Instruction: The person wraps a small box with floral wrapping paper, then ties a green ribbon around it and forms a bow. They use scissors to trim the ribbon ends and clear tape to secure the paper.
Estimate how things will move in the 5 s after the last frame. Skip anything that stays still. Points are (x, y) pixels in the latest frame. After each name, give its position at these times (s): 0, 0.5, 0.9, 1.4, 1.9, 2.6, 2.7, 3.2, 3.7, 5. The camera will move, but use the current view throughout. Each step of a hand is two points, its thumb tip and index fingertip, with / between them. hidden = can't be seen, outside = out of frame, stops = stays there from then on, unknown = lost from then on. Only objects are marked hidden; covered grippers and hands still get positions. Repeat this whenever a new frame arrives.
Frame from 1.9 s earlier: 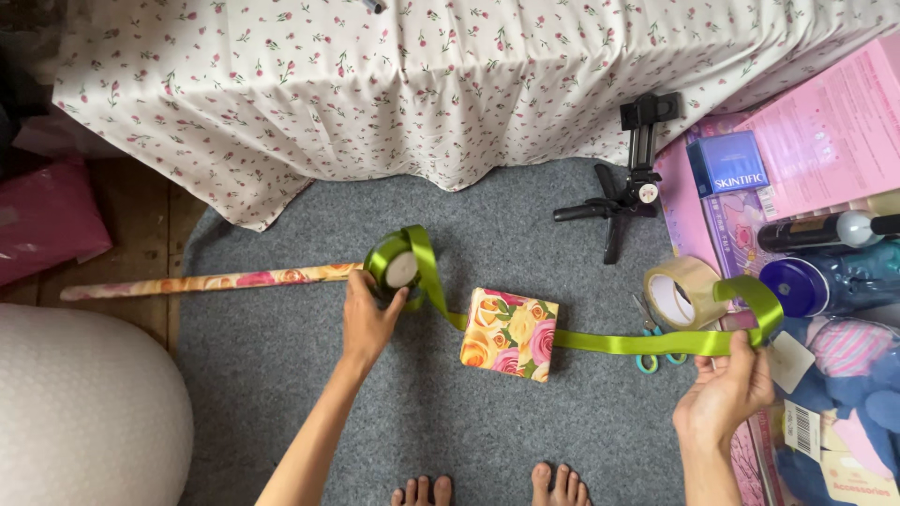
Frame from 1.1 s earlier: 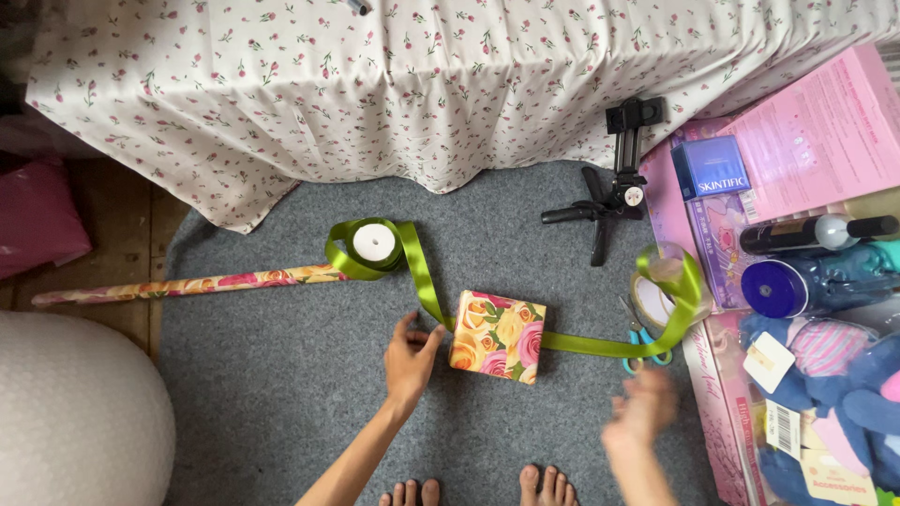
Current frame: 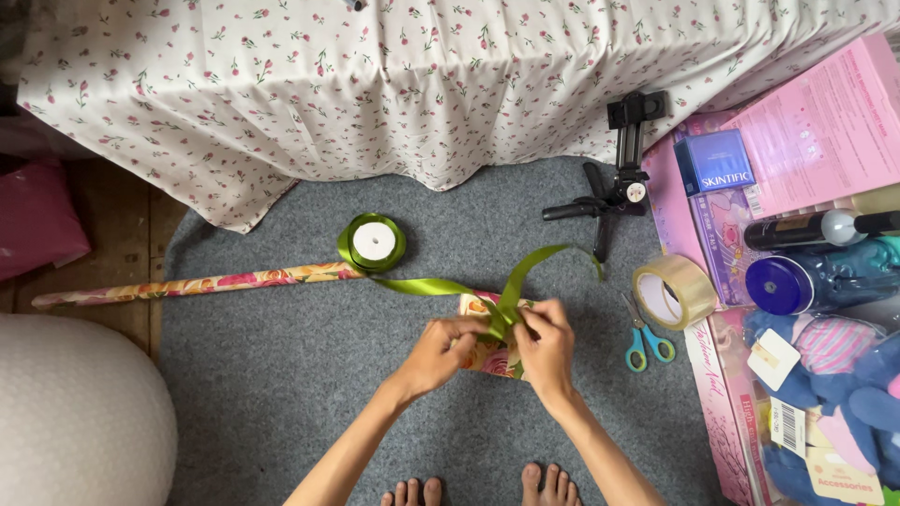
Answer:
floral wrapped gift box: (495, 337) (505, 338) (504, 338) (502, 338) (498, 338) (492, 338) (492, 338) (492, 338) (485, 341) (476, 338)
left hand: (475, 339)/(489, 327) (483, 358)/(514, 334) (469, 346)/(482, 335) (459, 336)/(482, 315) (471, 343)/(475, 321) (504, 377)/(507, 381) (498, 377)/(500, 384) (491, 384)/(489, 387) (488, 382)/(478, 379) (442, 363)/(449, 324)
right hand: (518, 320)/(518, 308) (497, 334)/(489, 319) (502, 338)/(492, 336) (502, 338)/(502, 336) (525, 329)/(523, 337) (500, 312)/(514, 310) (501, 311)/(504, 309) (493, 306)/(498, 306) (490, 299)/(492, 302) (515, 311)/(511, 300)

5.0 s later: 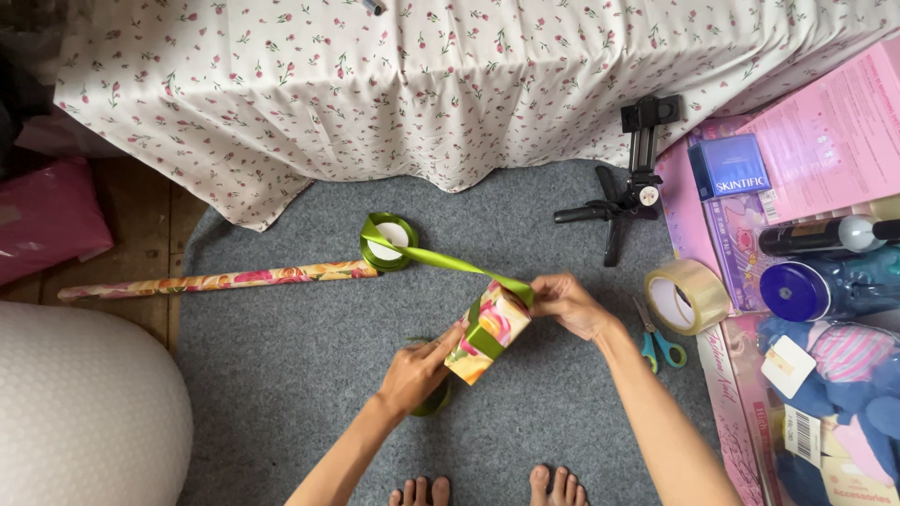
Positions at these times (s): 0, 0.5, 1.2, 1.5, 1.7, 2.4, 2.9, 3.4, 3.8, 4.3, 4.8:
floral wrapped gift box: (488, 332) (522, 361) (519, 357) (524, 367) stops
left hand: (452, 361)/(460, 321) (486, 386)/(517, 376) (476, 390)/(490, 370) (474, 378)/(468, 383) (467, 343)/(470, 347) (541, 362)/(556, 338) (557, 349)/(578, 303) (594, 353)/(594, 307) (588, 341)/(565, 302) (577, 321)/(572, 297) (603, 329)/(609, 314)
right hand: (525, 311)/(521, 300) (564, 365)/(563, 355) (525, 374)/(529, 359) (528, 369)/(529, 353) (528, 367)/(530, 359) (538, 363)/(532, 352) (580, 335)/(574, 308) (583, 353)/(574, 310) (601, 334)/(587, 277) (612, 311)/(596, 255) (647, 327)/(637, 237)

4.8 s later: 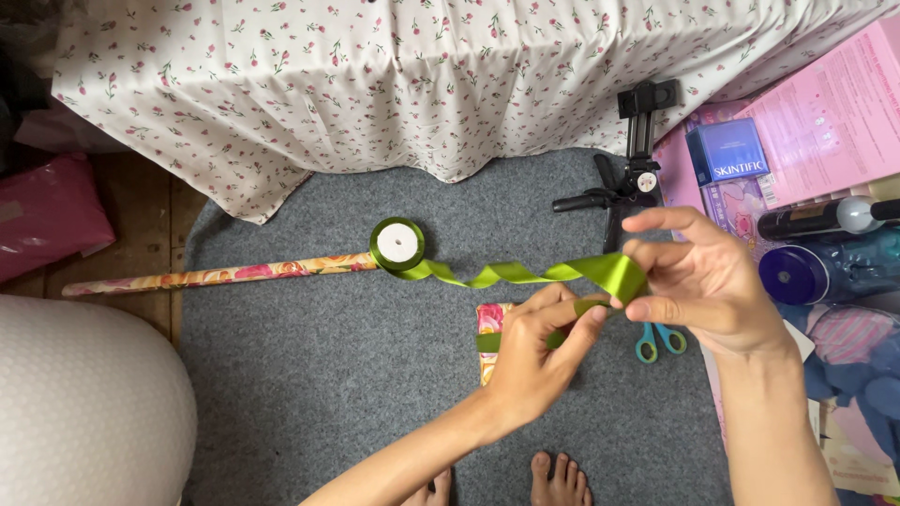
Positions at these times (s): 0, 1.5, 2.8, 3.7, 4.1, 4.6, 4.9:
blue-handled scissors: (655, 339) (649, 325) (624, 420) stops
left hand: (600, 318)/(605, 304) (545, 360)/(547, 348) (573, 398)/(588, 366) stops
right hand: (643, 315)/(633, 226) (644, 346)/(660, 319) (620, 469)/(621, 436) (616, 478)/(624, 440) stops

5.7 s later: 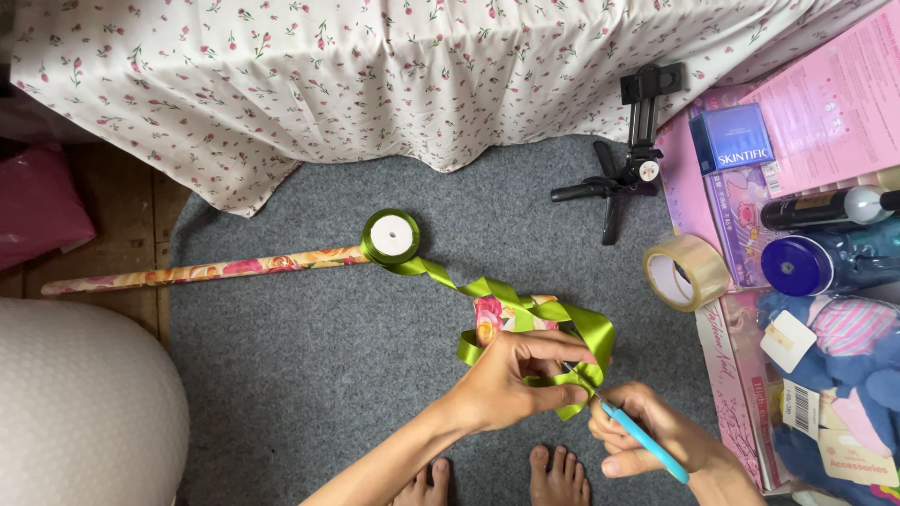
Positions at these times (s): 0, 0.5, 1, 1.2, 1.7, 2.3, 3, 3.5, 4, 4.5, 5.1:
green ribbon spool: (391, 236) (391, 236) (391, 236) (391, 236) (391, 236) (391, 236) (391, 236) (391, 236) (391, 236) (378, 221) (352, 200)
cut length of green ribbon: hidden hidden hidden hidden hidden hidden (542, 403) (523, 349) (518, 318) (520, 369) (520, 368)
blue-handled scissors: (624, 420) (622, 419) (613, 417) (613, 417) (611, 418) (610, 417) (633, 361) (637, 317) (643, 325) stops
left hand: (580, 399)/(595, 362) (577, 398)/(593, 361) (577, 402)/(592, 361) (574, 403)/(590, 360) (573, 408)/(592, 363) (572, 405)/(591, 358) (521, 348)/(524, 309) (455, 274)/(459, 264) (581, 420)/(608, 395) (393, 251)/(429, 225) (486, 351)/(474, 323)
right hand: (610, 476)/(627, 435) (612, 471)/(624, 431) (599, 474)/(617, 432) (601, 472)/(613, 433) (600, 477)/(607, 431) (601, 474)/(606, 427) (624, 384)/(634, 344) (610, 332)/(620, 302) (531, 371)/(523, 351) (572, 363)/(560, 349) (577, 349)/(576, 325)

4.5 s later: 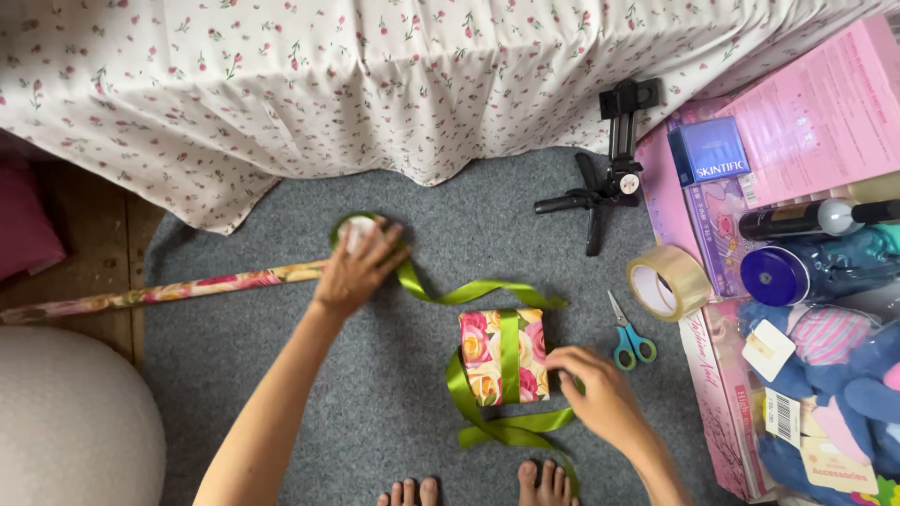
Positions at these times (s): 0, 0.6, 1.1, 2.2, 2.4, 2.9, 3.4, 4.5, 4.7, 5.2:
green ribbon spool: (360, 236) (332, 216) stops
cut length of green ribbon: (508, 382) (508, 381) (510, 383) (509, 374) (512, 371) (504, 356) (500, 355) (485, 357) (481, 347) (493, 338)
left hand: (377, 265)/(413, 238) (473, 365)/(461, 336) (436, 381)/(457, 345) (506, 360)/(519, 336) (490, 379)/(520, 343) (498, 365)/(497, 346) (509, 341)/(510, 329) (507, 355)/(501, 346) (511, 360)/(505, 354) (519, 355)/(502, 344)
right hand: (559, 375)/(547, 362) (564, 360)/(562, 335) (584, 368)/(557, 367) (529, 356)/(519, 345) (529, 352)/(522, 342) (516, 353)/(521, 338) (512, 344)/(514, 331) (510, 274)/(513, 260) (456, 290)/(463, 264) (532, 252)/(539, 226)

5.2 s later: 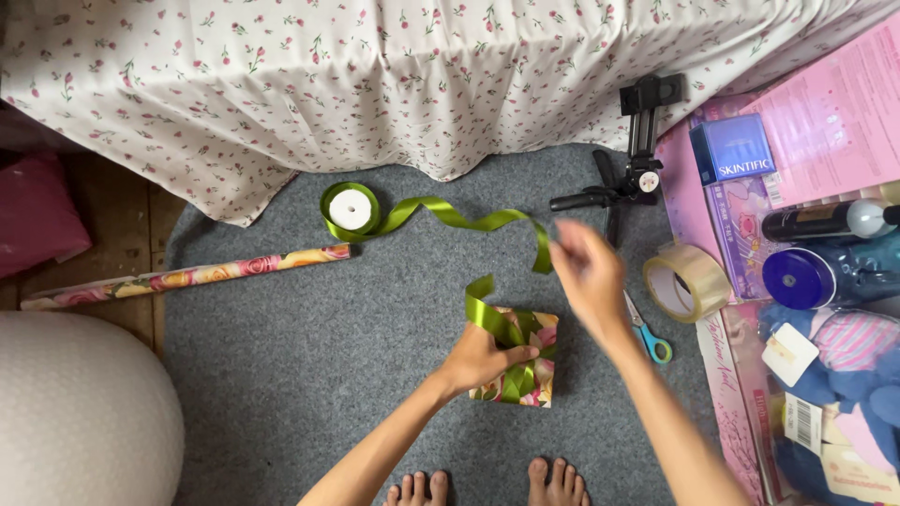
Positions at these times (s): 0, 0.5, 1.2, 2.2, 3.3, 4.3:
floral wrapped gift box: (515, 358) (511, 356) (510, 356) (515, 303) stops
cut length of green ribbon: (506, 335) (504, 339) (512, 360) (517, 304) stops
left hand: (533, 353)/(516, 341) (524, 350)/(521, 335) (468, 357)/(469, 355) (482, 289)/(478, 286) (498, 310)/(493, 314) (501, 327)/(498, 319)
right hand: (549, 250)/(557, 223) (526, 376)/(516, 364) (566, 367)/(559, 371) (570, 291)/(561, 298) (561, 287)/(557, 296) (539, 302)/(532, 291)

